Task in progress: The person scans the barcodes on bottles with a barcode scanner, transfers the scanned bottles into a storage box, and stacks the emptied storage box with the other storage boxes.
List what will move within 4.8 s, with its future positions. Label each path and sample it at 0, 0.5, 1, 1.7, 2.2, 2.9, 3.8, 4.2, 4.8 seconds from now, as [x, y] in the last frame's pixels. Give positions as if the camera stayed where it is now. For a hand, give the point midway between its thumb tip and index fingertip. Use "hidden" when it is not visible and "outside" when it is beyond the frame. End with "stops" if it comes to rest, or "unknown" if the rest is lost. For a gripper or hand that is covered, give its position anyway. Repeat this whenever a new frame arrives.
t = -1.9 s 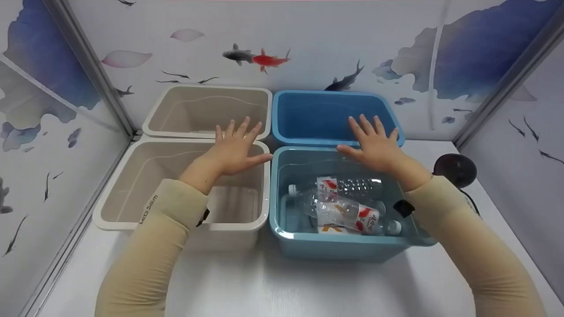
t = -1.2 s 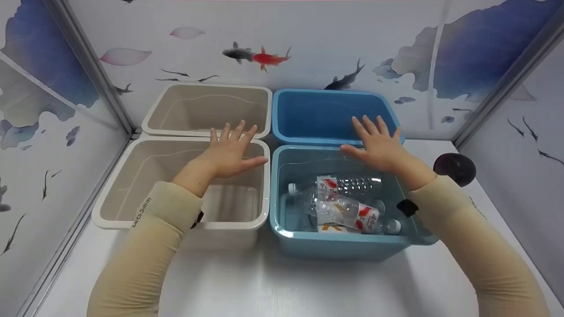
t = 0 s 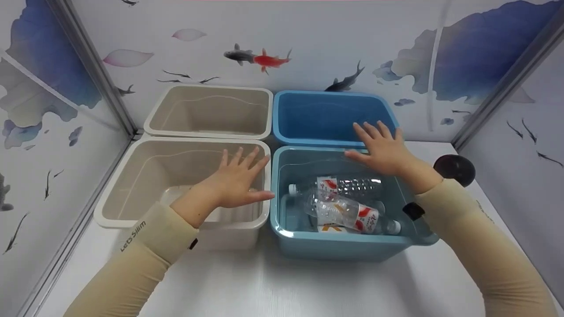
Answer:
clear water bottle with red and white label: [337, 186] [337, 186] [337, 186] [337, 186] [337, 186] [336, 185] [340, 182] [340, 172] [344, 168]

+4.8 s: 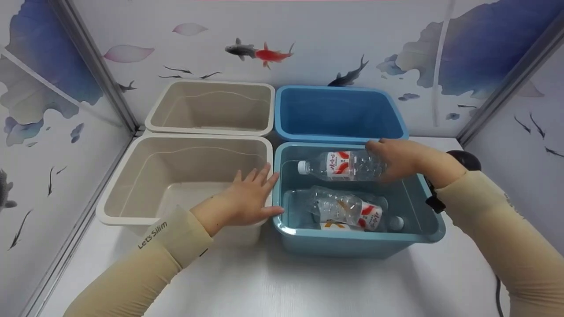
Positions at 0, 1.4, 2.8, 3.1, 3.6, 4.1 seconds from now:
clear water bottle with red and white label: [347, 165] [356, 158] [411, 116] [426, 119] [441, 127] [448, 138]
right hand: [374, 169] [380, 157] [432, 123] [446, 126] [461, 135] [467, 147]

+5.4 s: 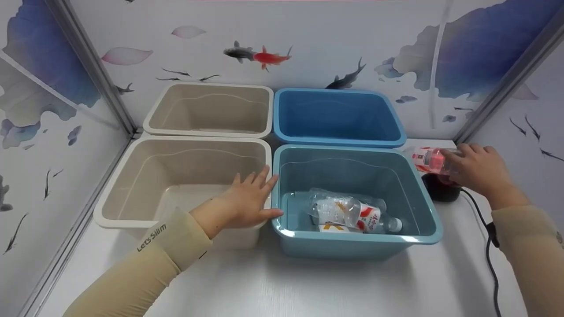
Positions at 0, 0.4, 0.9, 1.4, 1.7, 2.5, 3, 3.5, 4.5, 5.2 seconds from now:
clear water bottle with red and white label: [434, 160] [437, 159] [437, 154] [448, 147] [454, 144] [460, 125] [450, 117] [436, 113] [398, 104] [365, 98]
right hand: [448, 165] [451, 163] [459, 160] [471, 155] [476, 151] [484, 136] [475, 128] [458, 122] [419, 111] [387, 104]

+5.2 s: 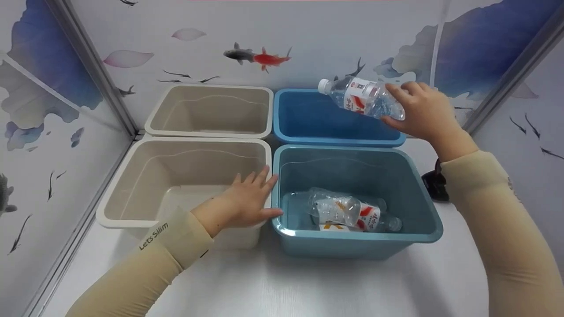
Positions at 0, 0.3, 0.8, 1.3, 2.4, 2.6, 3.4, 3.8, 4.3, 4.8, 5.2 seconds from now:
clear water bottle with red and white label: [364, 98] [347, 95] [318, 98] [290, 100] [255, 121] [254, 120] [245, 122] [238, 119] [224, 118] [234, 131] [247, 129]
right hand: [386, 103] [368, 100] [338, 100] [310, 104] [275, 125] [279, 125] [269, 120] [264, 119] [254, 119] [251, 119] [262, 124]

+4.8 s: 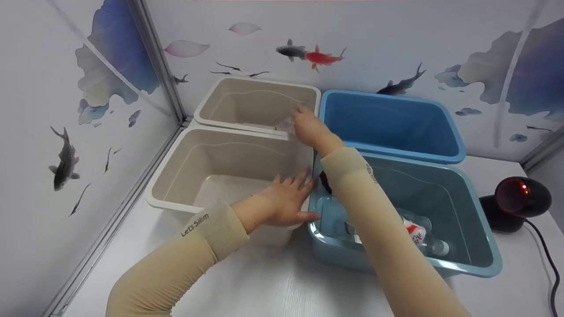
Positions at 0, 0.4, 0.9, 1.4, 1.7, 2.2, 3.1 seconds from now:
clear water bottle with red and white label: [279, 129] [292, 127] stops
bottle with white and orange label: [391, 231] [391, 231] [391, 231] [391, 231] [391, 231] [391, 231] [388, 208]
right hand: [297, 118] [308, 124] [317, 131] [344, 151] [360, 167] [375, 191] [385, 210]

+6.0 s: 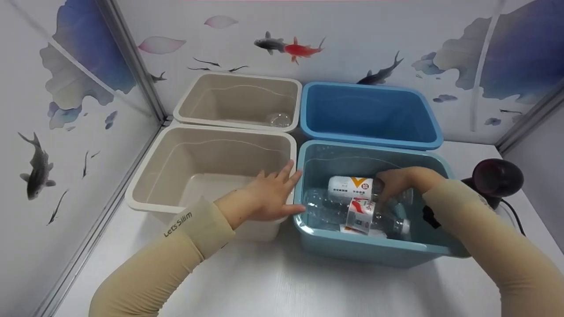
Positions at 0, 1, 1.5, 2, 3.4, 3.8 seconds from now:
bottle with white and orange label: [368, 189] [370, 188] [368, 181] [368, 181] [375, 183] [377, 182]
right hand: [379, 200] [381, 191] [380, 177] [380, 180] [380, 185] [382, 185]

